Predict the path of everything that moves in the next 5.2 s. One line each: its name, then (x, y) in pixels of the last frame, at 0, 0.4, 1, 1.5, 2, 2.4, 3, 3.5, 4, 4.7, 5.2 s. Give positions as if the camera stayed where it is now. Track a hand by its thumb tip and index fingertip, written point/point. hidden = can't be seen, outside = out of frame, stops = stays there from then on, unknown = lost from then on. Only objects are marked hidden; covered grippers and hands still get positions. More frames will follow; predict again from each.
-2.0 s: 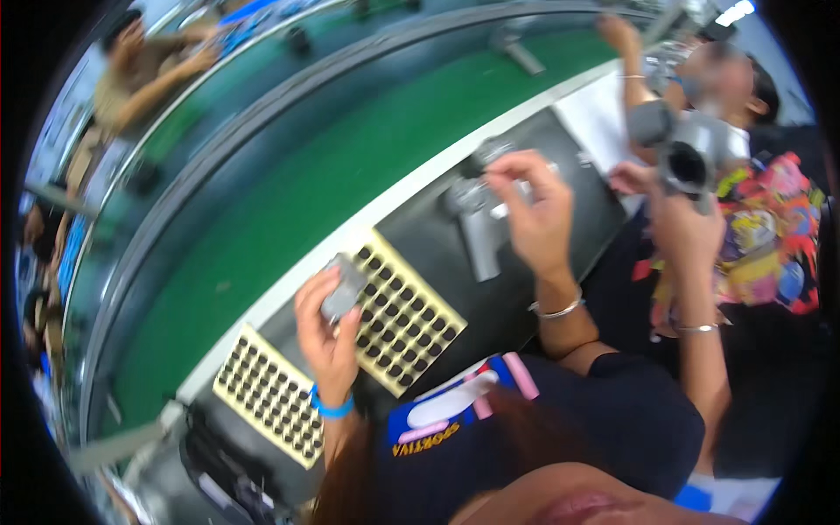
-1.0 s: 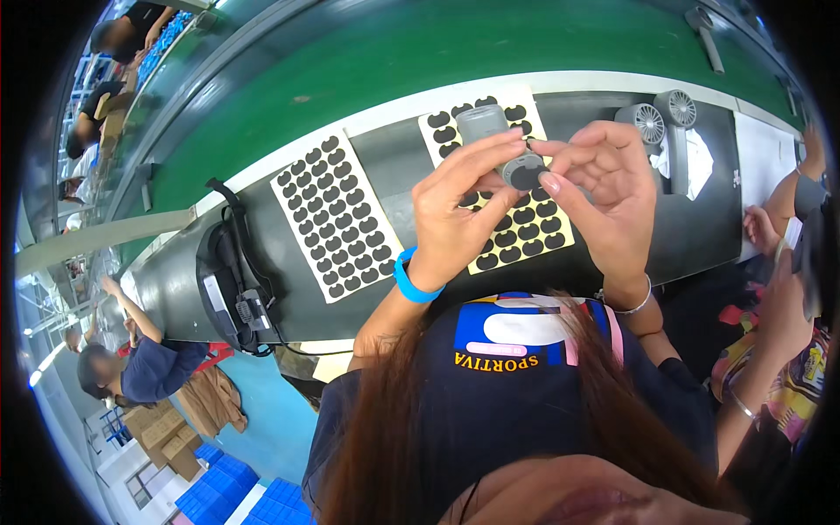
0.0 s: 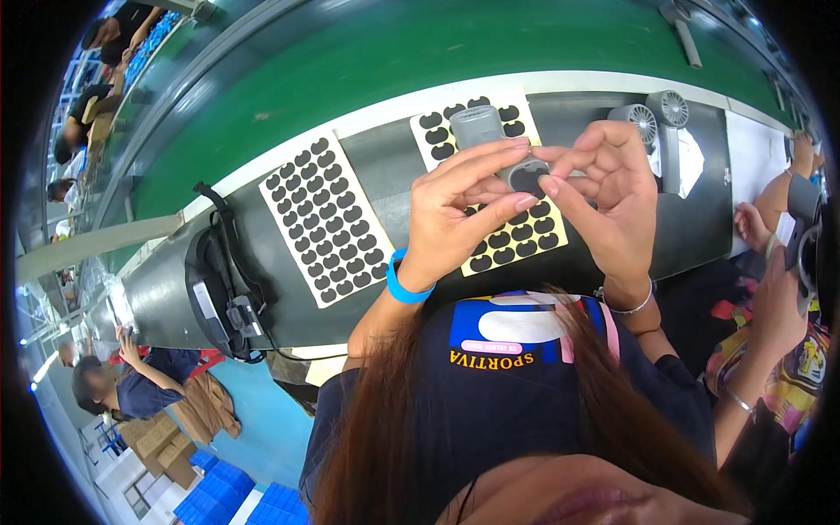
grey handheld fan: (502, 150) (504, 154) (515, 163) (521, 170) (458, 132) outside (408, 13) stops
grey handheld fan: (682, 33) (682, 33) (682, 33) (682, 33) (682, 33) (682, 33) (682, 33) (682, 33) (588, 10) (475, 151) (480, 157)
black oval sticker: (529, 180) (530, 182) (531, 186) (535, 189) (485, 149) hidden hidden hidden hidden hidden hidden
black oval sticker: hidden hidden hidden hidden hidden hidden (524, 113) hidden hidden (543, 164) (515, 191)
right hand: (548, 182)/(575, 141) (549, 185)/(576, 144) (555, 185)/(582, 144) (559, 185)/(590, 143) (586, 306)/(596, 267) (672, 468)/(666, 482) (519, 117)/(523, 103) (590, 27)/(592, 21) (613, 17)/outside (568, 182)/(572, 168) (539, 192)/(566, 137)

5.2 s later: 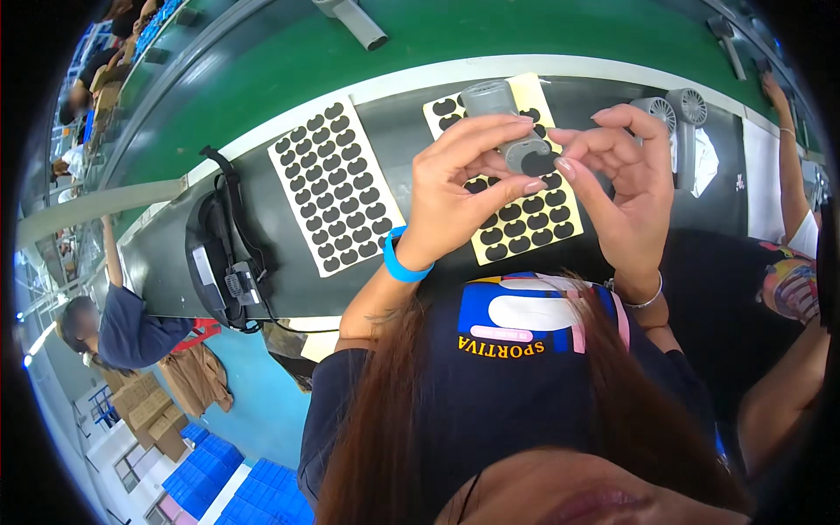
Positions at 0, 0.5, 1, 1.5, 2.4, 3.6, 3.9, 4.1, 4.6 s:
grey handheld fan: (505, 126) (510, 114) (511, 113) (512, 116) (457, 105) outside stops
grey handheld fan: (726, 46) (726, 46) (726, 46) (726, 46) (726, 46) (726, 46) (726, 46) (726, 46) outside
black oval sticker: hidden hidden hidden hidden hidden (500, 89) (508, 87) outside outside
left hand: (526, 183)/(528, 126) (529, 182)/(536, 128) (531, 178)/(536, 128) (529, 175)/(538, 135) (529, 175)/(528, 137) (494, 155)/(484, 112) stops
right hand: (564, 167)/(595, 114) (568, 162)/(600, 116) (565, 162)/(601, 118) (562, 164)/(598, 116) (565, 149)/(589, 95) (510, 93)/(515, 81) (534, 75)/(535, 72) (658, 4)/outside (659, 24)/outside

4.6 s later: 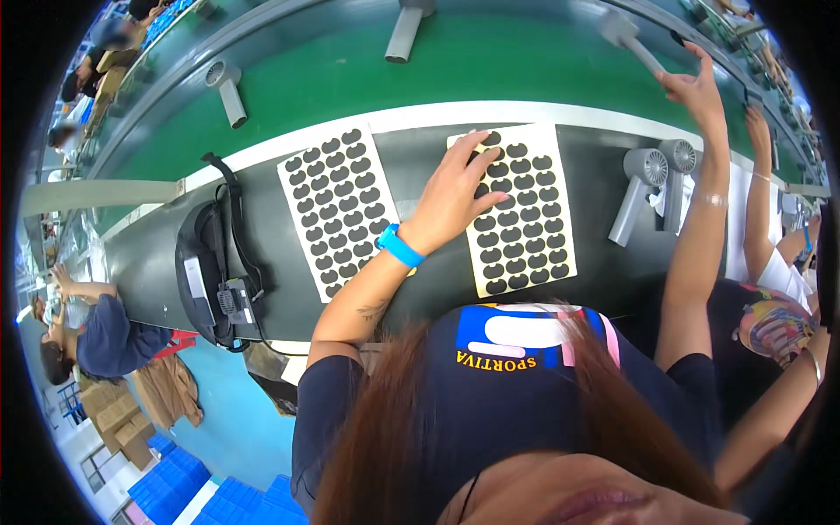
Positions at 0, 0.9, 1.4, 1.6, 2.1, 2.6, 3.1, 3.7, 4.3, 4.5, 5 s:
grey handheld fan: (635, 46) (512, 170) (522, 175) (524, 174) (526, 174) (527, 174) (526, 175) (526, 176) (522, 39) (514, 19) (442, 21)
yellow sheet of black stickers: (516, 210) (516, 210) (516, 210) (516, 210) (516, 210) (516, 210) (516, 210) (516, 210) (513, 222) (529, 194) (545, 208)
black oval sticker: (677, 38) (560, 210) (546, 209) (544, 208) (544, 210) (544, 210) (543, 211) (547, 213) (520, 83) (518, 40) hidden
left hand: (501, 197)/(495, 152) (525, 210)/(532, 166) (538, 229)/(544, 176) (539, 233)/(545, 178) (539, 230)/(546, 180) (539, 230)/(546, 183) (536, 221)/(546, 185) (537, 219)/(549, 189) (535, 91)/(533, 71) (529, 48)/(529, 35) (518, 191)/(520, 152)
right hand: (659, 77)/(680, 50) (583, 210)/(604, 173) (568, 212)/(601, 167) (566, 212)/(599, 167) (567, 213)/(599, 171) (564, 214)/(597, 174) (564, 216)/(593, 173) (567, 214)/(593, 172) (505, 237)/(516, 181) (521, 208)/(537, 157) (539, 135)/(544, 120)

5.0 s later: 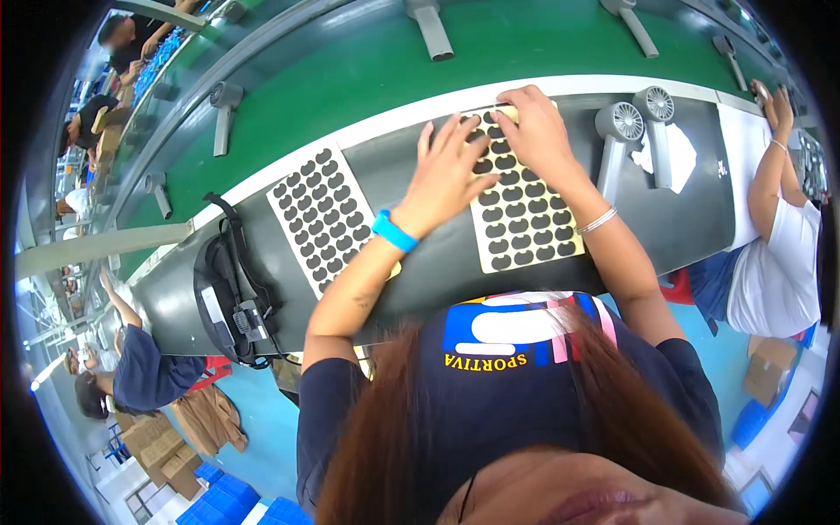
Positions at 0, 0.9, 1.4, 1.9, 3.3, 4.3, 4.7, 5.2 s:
grey handheld fan: (630, 24) (630, 24) (595, 4) (502, 148) (509, 139) (523, 145) (515, 149) (482, 155)
black oval sticker: (491, 117) (516, 109) outside (547, 86) (544, 181) (549, 185) (549, 188) (505, 162)
left hand: (492, 176)/(485, 137) (493, 186)/(482, 147) (500, 185)/(489, 143) (517, 184)/(517, 145) (538, 202)/(545, 150) (542, 198)/(550, 160) (542, 203)/(550, 164) (463, 155)/(504, 138)
right hand: (501, 116)/(503, 99) (538, 103)/(540, 93) (607, 27)/outside (542, 172)/(570, 104) (564, 185)/(589, 126) (570, 186)/(588, 147) (572, 184)/(596, 140) (531, 178)/(523, 125)

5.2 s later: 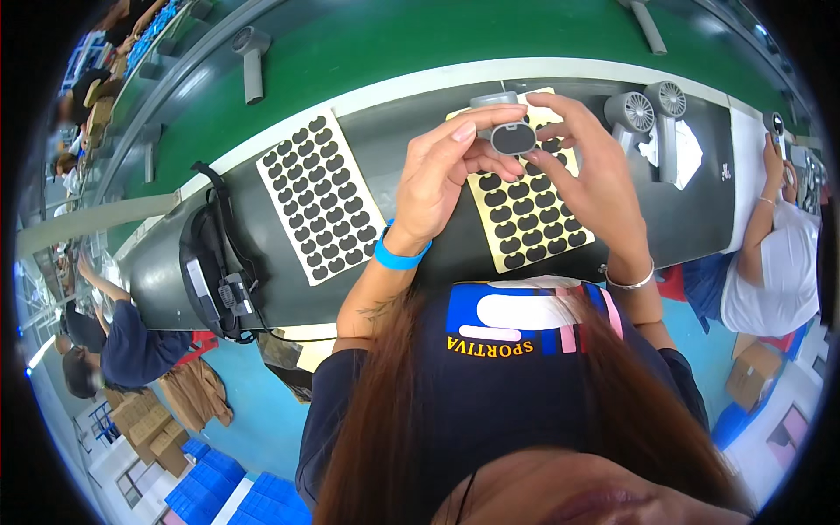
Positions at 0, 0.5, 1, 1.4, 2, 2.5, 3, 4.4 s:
grey handheld fan: (504, 121) (484, 102) outside outside stops
grey handheld fan: (644, 22) (644, 22) (644, 22) (644, 22) (644, 22) (625, 8) (591, 171) (542, 199)
black oval sticker: hidden hidden hidden (530, 118) (546, 148) (570, 175) (597, 209) (550, 206)
left hand: (471, 126)/(515, 112) (527, 164)/(524, 112) (490, 179)/(472, 120) (490, 181)/(469, 121) (567, 48)/(580, 31) (566, 22)/outside (521, 160)/(526, 101) (535, 224)/(547, 173)
right hand: (538, 157)/(535, 101) (539, 132)/(508, 91) (526, 29)/(509, 9) (526, 119)/(531, 105) (561, 153)/(564, 148) (584, 179)/(591, 165) (607, 210)/(631, 178) (571, 210)/(595, 179)

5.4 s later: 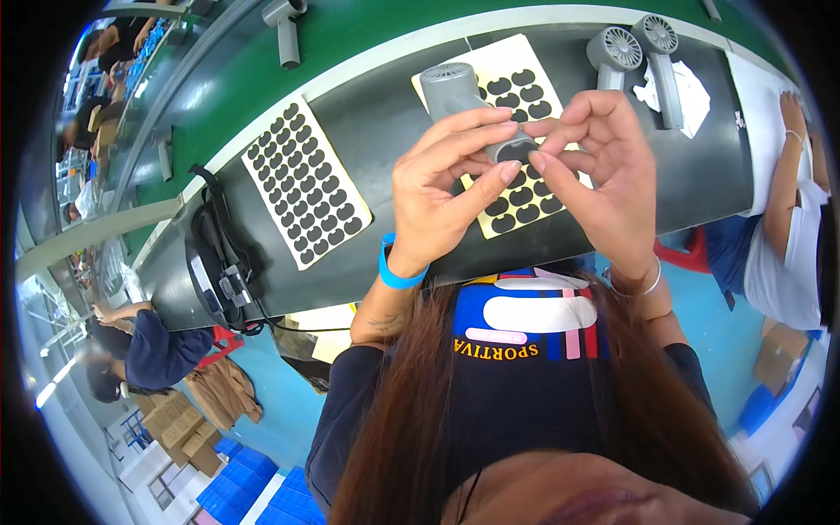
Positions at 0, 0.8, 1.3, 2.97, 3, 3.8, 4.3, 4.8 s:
grey handheld fan: (475, 114) (472, 114) (463, 105) (324, 22) stops
grey handheld fan: hidden hidden outside outside outside outside (456, 82) (463, 89)
black oval sticker: (517, 154) (516, 160) (459, 146) hidden hidden hidden hidden hidden
black oval sticker: hidden hidden hidden (548, 89) (548, 88) (596, 88) (579, 82) hidden
left hand: (510, 171)/(511, 127) (502, 161)/(504, 134) (432, 135)/(454, 116) (561, 3)/outside outside outside (490, 126)/(502, 83) (499, 141)/(499, 104)
right hand: (539, 158)/(558, 116) (538, 155)/(562, 110) (537, 125)/(559, 91) (563, 96)/(568, 89) (563, 96)/(569, 89) (611, 91)/(613, 83) (589, 78)/(590, 70) (577, 111)/(594, 74)

